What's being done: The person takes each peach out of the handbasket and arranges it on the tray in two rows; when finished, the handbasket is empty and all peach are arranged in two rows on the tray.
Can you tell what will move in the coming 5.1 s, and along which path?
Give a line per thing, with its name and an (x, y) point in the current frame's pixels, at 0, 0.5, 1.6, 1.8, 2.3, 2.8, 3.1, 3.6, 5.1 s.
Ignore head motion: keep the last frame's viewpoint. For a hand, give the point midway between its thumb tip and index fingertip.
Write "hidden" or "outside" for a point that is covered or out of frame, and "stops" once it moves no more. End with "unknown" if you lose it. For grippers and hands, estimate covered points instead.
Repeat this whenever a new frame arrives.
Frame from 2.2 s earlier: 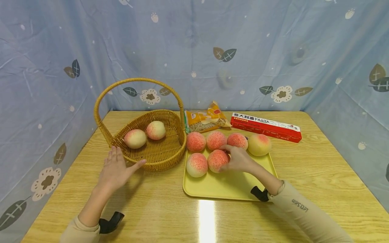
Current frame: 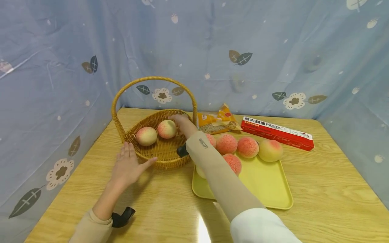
yellow-pink peach: (167, 129) (167, 130) (174, 134) (192, 140) (232, 156) (249, 160) (252, 159) (250, 163) (255, 169)
right hand: (172, 118) (168, 125) (180, 130) (198, 136) (237, 152) (256, 157) (259, 157) (256, 160) (258, 167)

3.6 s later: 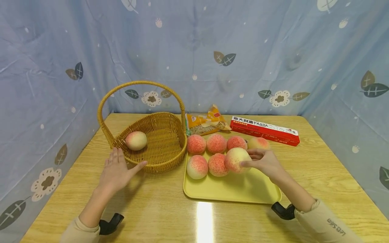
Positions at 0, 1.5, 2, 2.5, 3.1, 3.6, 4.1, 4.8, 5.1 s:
yellow-pink peach: (238, 161) (244, 167) stops
yellow-pink peach: (136, 140) (136, 140) (136, 140) (136, 140) (136, 140) (136, 140) (134, 140) (146, 138) (149, 131)
right hand: (244, 158) (247, 164) (248, 161) (235, 147) (180, 126) (144, 118) (133, 135) (144, 137) (147, 134)

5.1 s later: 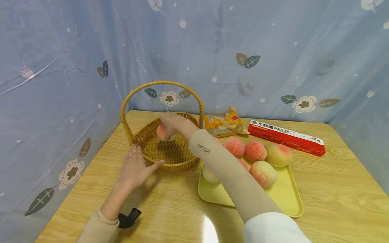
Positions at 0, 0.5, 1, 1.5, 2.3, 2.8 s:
yellow-pink peach: (167, 132) (174, 128) (220, 140) (250, 153) (280, 155) (294, 169)
right hand: (165, 134) (175, 128) (223, 139) (252, 153) (285, 154) (298, 166)

